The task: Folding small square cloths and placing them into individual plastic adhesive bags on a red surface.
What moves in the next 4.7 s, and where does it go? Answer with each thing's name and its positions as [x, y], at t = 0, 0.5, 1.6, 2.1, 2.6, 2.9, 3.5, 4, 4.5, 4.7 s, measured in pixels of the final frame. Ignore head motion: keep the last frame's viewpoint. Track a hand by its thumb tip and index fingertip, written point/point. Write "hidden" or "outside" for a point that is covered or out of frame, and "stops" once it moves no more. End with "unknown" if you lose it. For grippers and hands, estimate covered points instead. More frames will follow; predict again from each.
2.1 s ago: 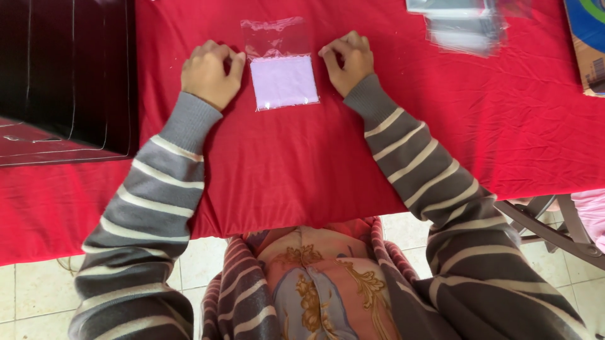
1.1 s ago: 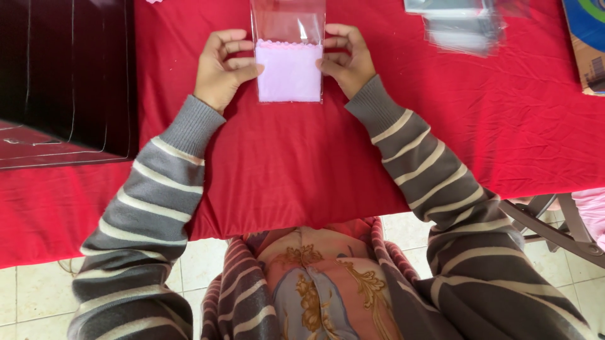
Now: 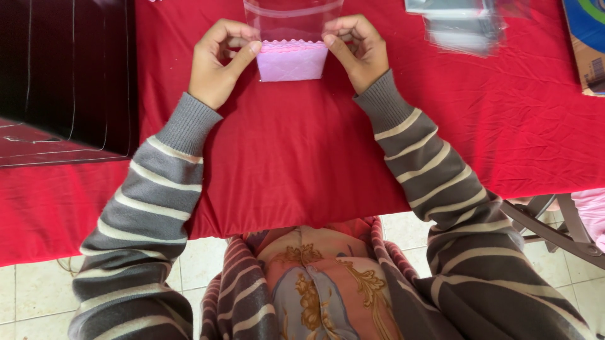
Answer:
folded pink cloth in clear plastic bag: [292, 56] [292, 57] [292, 63] [291, 65] [291, 63] [290, 63] [292, 74] [291, 83] stops
left hand: [260, 43]/[255, 37] [257, 41]/[255, 45] [249, 48]/[260, 45] [268, 60]/[259, 50] [264, 48]/[255, 34] [254, 40]/[248, 44] [260, 55]/[244, 39] [262, 68]/[251, 52] [292, 78]/[279, 47] [310, 103]/[289, 57]
right hand: [326, 37]/[327, 27] [329, 36]/[331, 39] [330, 42]/[319, 40] [320, 51]/[319, 46] [319, 52]/[319, 38] [319, 52]/[318, 38] [318, 57]/[319, 39] [314, 63]/[320, 54] [306, 72]/[303, 41] [288, 99]/[290, 59]

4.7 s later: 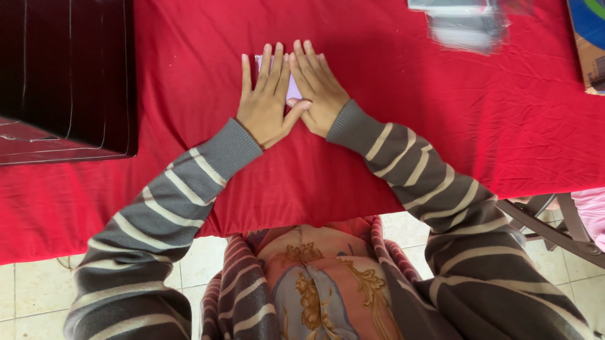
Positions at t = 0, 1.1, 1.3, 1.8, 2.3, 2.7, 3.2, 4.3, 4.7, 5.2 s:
folded pink cloth in clear plastic bag: [291, 79] [290, 77] [289, 77] [290, 77] [290, 77] [290, 78] [290, 79] [285, 81] [284, 82] [280, 68]
left hand: [310, 100]/[289, 53] [315, 105]/[288, 55] [314, 104]/[288, 54] [314, 102]/[289, 55] [312, 100]/[288, 57] [312, 93]/[290, 55] [278, 77]/[282, 60] [280, 91]/[284, 55] [260, 61]/[257, 40] [263, 63]/[250, 40]
right hand: [288, 95]/[290, 55] [286, 96]/[288, 57] [287, 95]/[288, 57] [288, 96]/[288, 58] [285, 99]/[288, 58] [291, 96]/[289, 58] [307, 55]/[299, 48] [290, 93]/[288, 56] [304, 66]/[299, 38] [311, 53]/[314, 30]

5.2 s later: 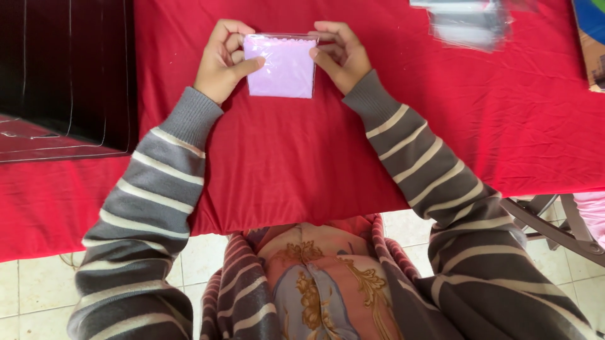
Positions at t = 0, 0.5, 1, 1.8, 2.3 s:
folded pink cloth in clear plastic bag: [281, 66] [280, 53] [282, 50] [289, 50] [294, 50]
left hand: [264, 60]/[250, 37] [265, 51]/[253, 33] [252, 35]/[250, 22] [271, 73]/[260, 49] [273, 75]/[265, 49]
right hand: [312, 50]/[316, 27] [309, 58]/[318, 21] [309, 52]/[312, 49] [312, 65]/[319, 47] [313, 73]/[317, 47]

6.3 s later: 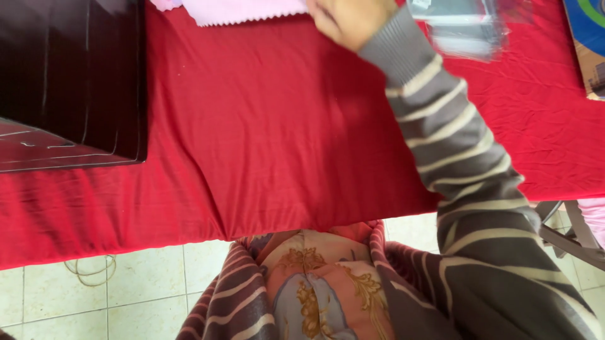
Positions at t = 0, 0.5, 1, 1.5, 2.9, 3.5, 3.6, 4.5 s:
pink cloth with zigzag edges: hidden [281, 59] [283, 55] [283, 53] [286, 99] [296, 88] stops

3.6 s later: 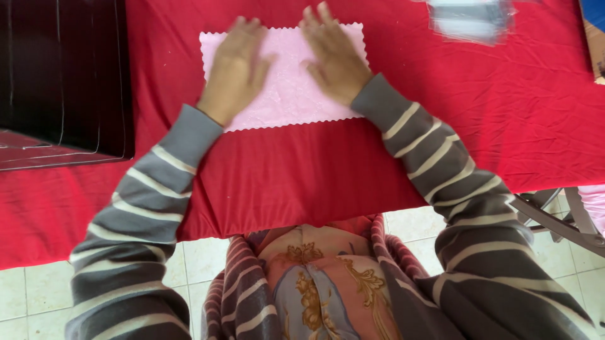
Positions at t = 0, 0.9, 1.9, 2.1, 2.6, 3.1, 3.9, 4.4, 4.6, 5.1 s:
left hand: [268, 54]/[260, 28] [247, 48]/[220, 17] [293, 95]/[283, 56] [277, 95]/[263, 53] [239, 78]/[204, 46] [242, 67]/[228, 33] [246, 66]/[228, 32] [345, 44]/[334, 14] [385, 54]/[369, 19] [339, 56]/[331, 25]
right hand: [307, 58]/[303, 20] [331, 45]/[339, 13] [295, 99]/[297, 57] [311, 95]/[315, 51] [346, 71]/[359, 37] [255, 78]/[251, 43] [336, 44]/[341, 13] [369, 46]/[358, 22] [348, 57]/[353, 21] [360, 50]/[361, 19]

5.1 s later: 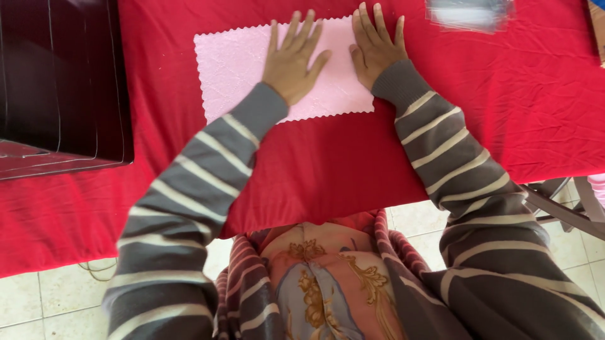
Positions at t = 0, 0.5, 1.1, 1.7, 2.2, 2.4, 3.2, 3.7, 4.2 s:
left hand: [332, 52]/[323, 19] [239, 57]/[216, 24] [349, 73]/[335, 36] [262, 73]/[239, 36] [238, 68]/[206, 37] [252, 57]/[219, 27] [379, 46]/[363, 8] [322, 51]/[312, 16] [234, 46]/[200, 19]
right hand: [354, 44]/[354, 12] [353, 44]/[354, 12] [338, 58]/[342, 27] [342, 59]/[344, 27] [342, 55]/[346, 24] [341, 49]/[347, 16] [347, 54]/[352, 15] [357, 48]/[357, 18] [359, 47]/[358, 17]

